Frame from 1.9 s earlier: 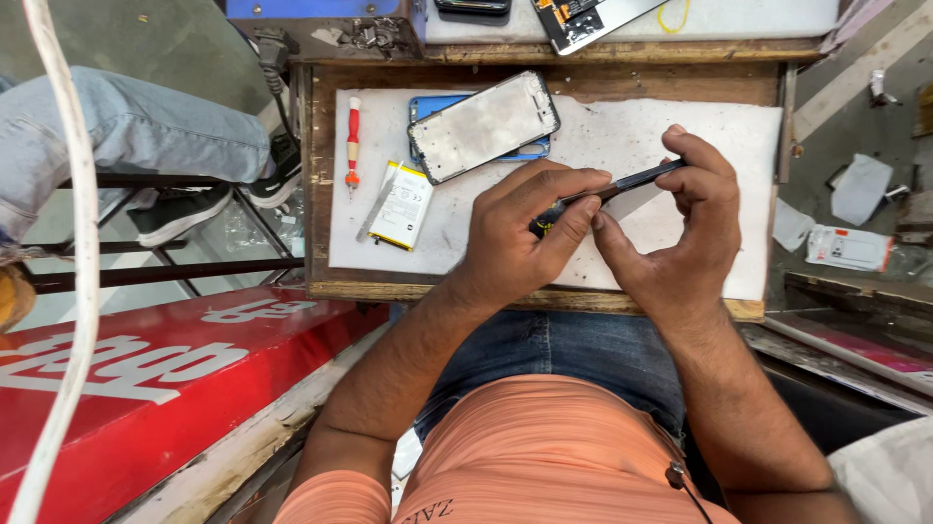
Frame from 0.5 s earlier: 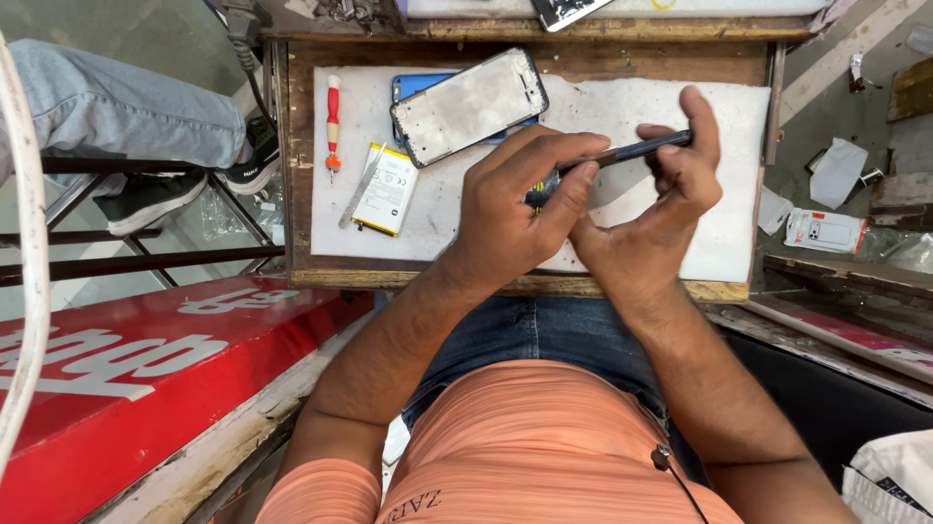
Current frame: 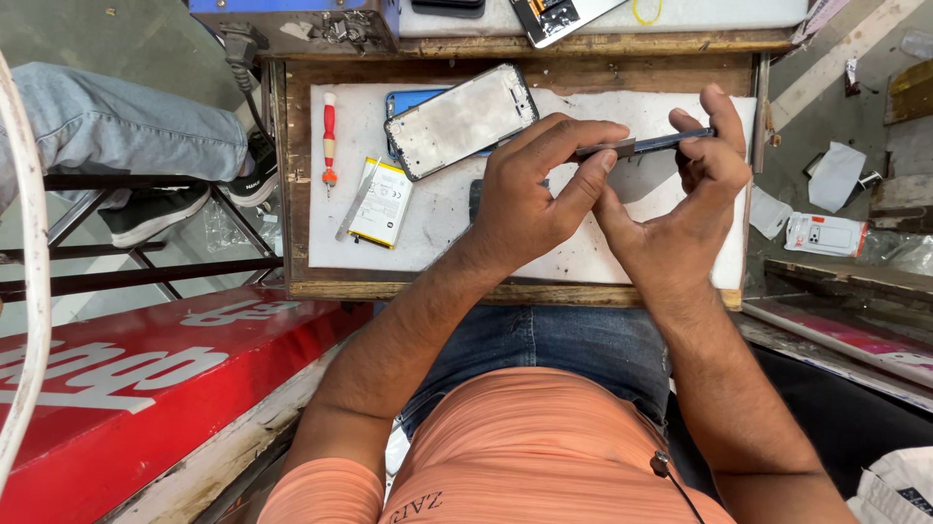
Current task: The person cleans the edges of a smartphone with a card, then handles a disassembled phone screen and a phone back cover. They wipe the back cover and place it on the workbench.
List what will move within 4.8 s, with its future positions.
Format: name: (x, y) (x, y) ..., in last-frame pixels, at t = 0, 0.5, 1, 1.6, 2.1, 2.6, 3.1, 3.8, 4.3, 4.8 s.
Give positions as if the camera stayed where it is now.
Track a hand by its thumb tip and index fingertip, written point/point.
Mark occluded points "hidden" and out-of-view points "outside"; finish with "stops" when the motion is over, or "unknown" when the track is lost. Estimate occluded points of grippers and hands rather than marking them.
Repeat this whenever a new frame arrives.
dark blue smartphone: (641, 147) (642, 151) (645, 155) (648, 167) (645, 173) (645, 174) (643, 172) (641, 174) (647, 170) (637, 157)
small thin metal blade: (624, 148) (616, 156) (632, 181) (631, 191) (629, 196) (633, 198) (580, 183) (473, 169) hidden hidden
left hand: (610, 161)/(620, 133) (605, 165)/(615, 137) (611, 194)/(618, 177) (608, 201)/(614, 186) (611, 206)/(616, 194) (616, 210)/(620, 199) (571, 192)/(565, 175) (494, 150)/(487, 120) (625, 226)/(635, 181) (637, 212)/(621, 158)
right hand: (597, 175)/(687, 154) (603, 183)/(685, 154) (630, 183)/(680, 160) (633, 196)/(668, 175) (633, 199)/(667, 175) (631, 198)/(669, 182) (639, 197)/(671, 173) (657, 193)/(679, 170) (669, 190)/(690, 176) (669, 193)/(694, 175)

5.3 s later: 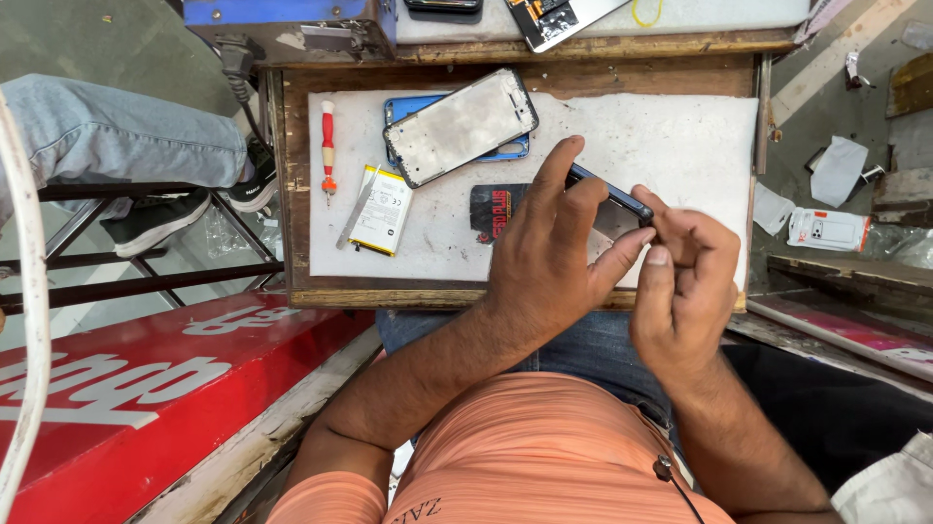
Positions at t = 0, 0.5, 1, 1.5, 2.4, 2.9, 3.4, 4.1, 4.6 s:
dark blue smartphone: (612, 204) (639, 165) (635, 156) (597, 157) (548, 183) (391, 56) outside outside hidden
silver phone frame with black rim: (461, 127) (461, 127) (461, 127) (461, 127) (461, 127) (461, 127) (461, 127) (530, 174) (587, 184)
left hand: (646, 240)/(601, 185) (667, 204)/(632, 138) (658, 202)/(621, 121) (614, 190)/(574, 101) (553, 243)/(555, 147) unknown
right hand: (666, 239)/(673, 206) (684, 176)/(671, 146) (670, 169)/(671, 142) (631, 189)/(635, 151) (585, 228)/(550, 213) (565, 203)/(552, 188) (567, 208)/(556, 191) (589, 207)/(623, 145) (600, 194)/(607, 161)

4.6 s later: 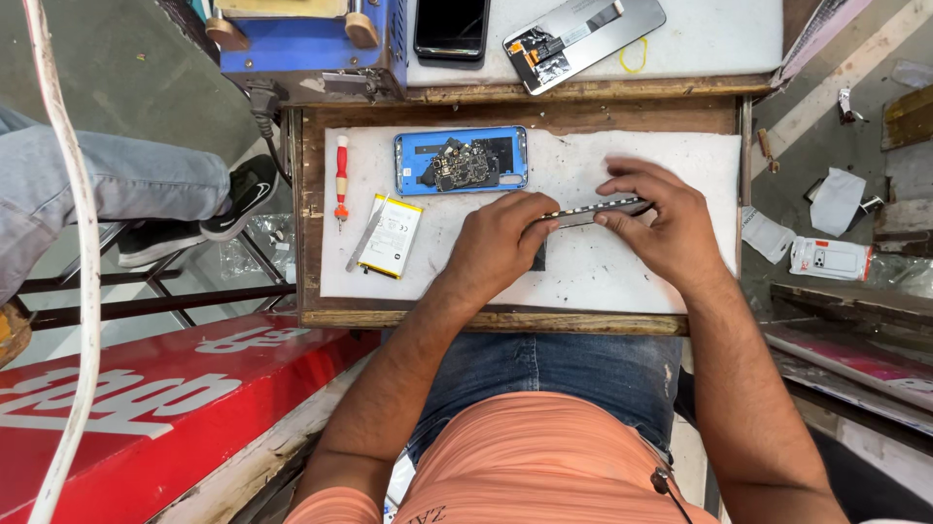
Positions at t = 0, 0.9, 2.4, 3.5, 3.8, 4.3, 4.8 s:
black printed card with silver back: (538, 255) (520, 242) (406, 181) (409, 165) (330, 159) (293, 168) (309, 177)
silver phone frame with black rim: (583, 214) (606, 173) (566, 179) (590, 207) stops
left hand: (557, 223)/(556, 210) (532, 266)/(506, 203) (552, 179)/(552, 155) (434, 209)/(410, 155) (314, 173)/(314, 156) (274, 176)/(255, 154) (300, 180)/(289, 166)
right hand: (598, 223)/(603, 192) (631, 183)/(642, 169) (574, 206)/(588, 197) (595, 186)/(588, 159) (605, 184)/(593, 159) stops

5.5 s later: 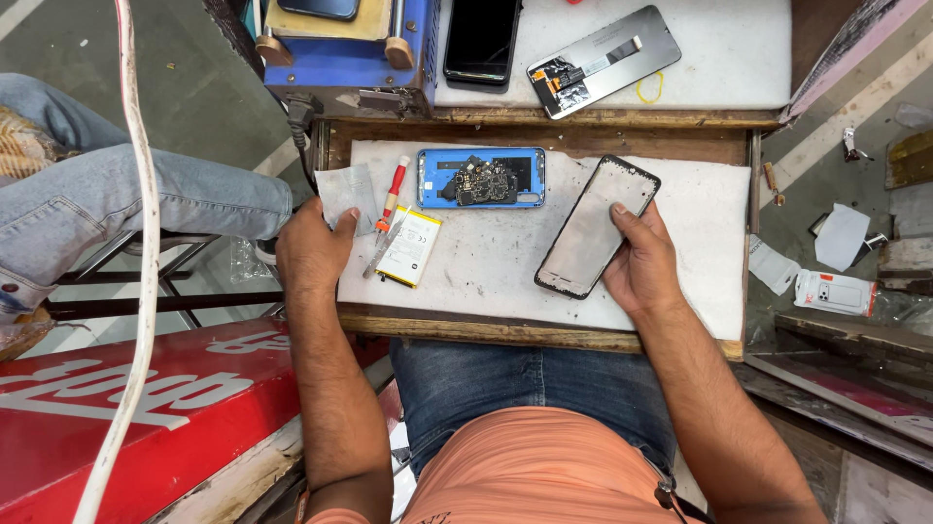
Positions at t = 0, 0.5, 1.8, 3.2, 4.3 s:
silver phone frame with black rim: (598, 226) (592, 226) (593, 233) (608, 226) (575, 232)
left hand: (355, 216)/(331, 215) (537, 251)/(525, 211) (547, 253)/(536, 234) (580, 276)/(587, 233) (565, 235)/(550, 226)
right hand: (617, 209)/(614, 179) (609, 214)/(612, 177) (625, 215)/(622, 194) (624, 212)/(652, 162) (592, 234)/(589, 215)

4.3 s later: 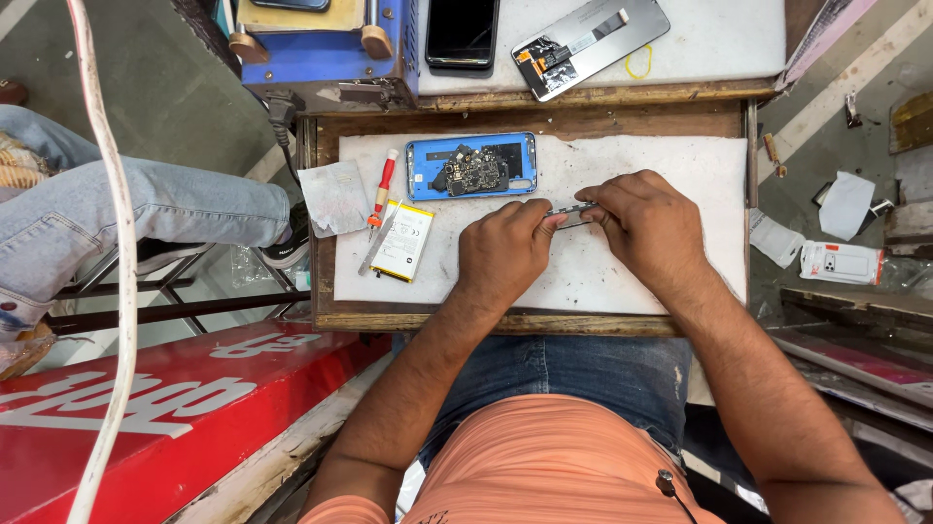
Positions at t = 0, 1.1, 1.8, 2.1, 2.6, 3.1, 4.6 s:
silver phone frame with black rim: (571, 215) (605, 234) (574, 221) (593, 212) (634, 225) (644, 232) (587, 199)
left hand: (562, 219)/(546, 211) (610, 276)/(607, 228) (541, 217)/(538, 217) (525, 222)/(534, 203) (623, 292)/(618, 235) (634, 300)/(639, 236) (534, 244)/(537, 198)
right hand: (589, 217)/(585, 197) (633, 199)/(631, 171) (599, 208)/(603, 185) (692, 204)/(663, 129) (689, 157)/(654, 176) (678, 153)/(636, 185) (649, 171)/(638, 133)

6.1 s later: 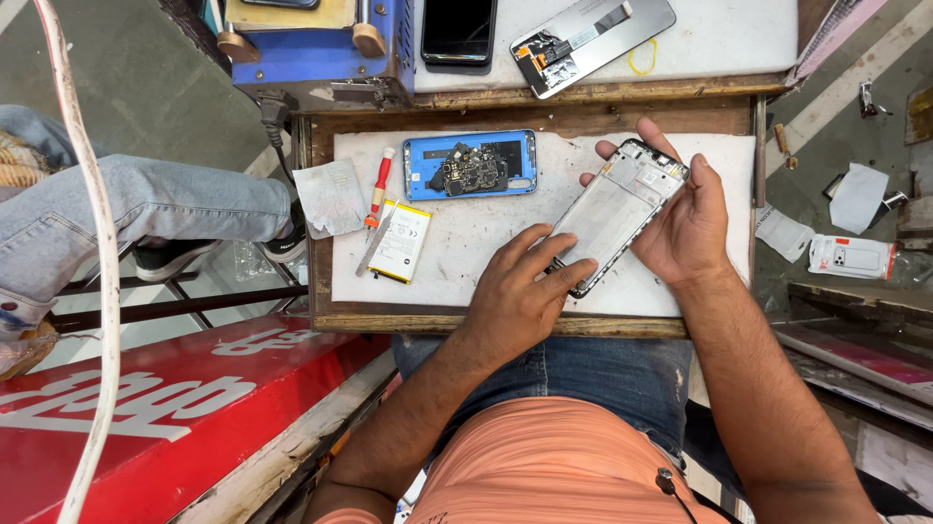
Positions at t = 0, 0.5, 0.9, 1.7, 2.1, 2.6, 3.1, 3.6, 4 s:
silver phone frame with black rim: (615, 215) (594, 217) (597, 215) (643, 200) (591, 209) (571, 243) (571, 243) hidden hidden
phone display panel with flex cable: (592, 42) (592, 42) (592, 42) (592, 42) (592, 42) (598, 106) (619, 182) (606, 186) (605, 209)
left hand: (565, 287)/(592, 263) (533, 245)/(537, 209) (525, 233)/(542, 214) (569, 219)/(558, 202) (559, 144)/(547, 94) (588, 162)/(563, 116) (570, 245)/(573, 240) (565, 179)/(566, 192) (577, 203)/(572, 219)
right hand: (701, 152)/(642, 121) (711, 150)/(675, 125) (670, 180)/(648, 144) (730, 163)/(686, 152) (652, 173)/(654, 149) (629, 159)/(615, 135) (620, 173)/(630, 134) (598, 185)/(612, 150) (634, 170)/(606, 158)

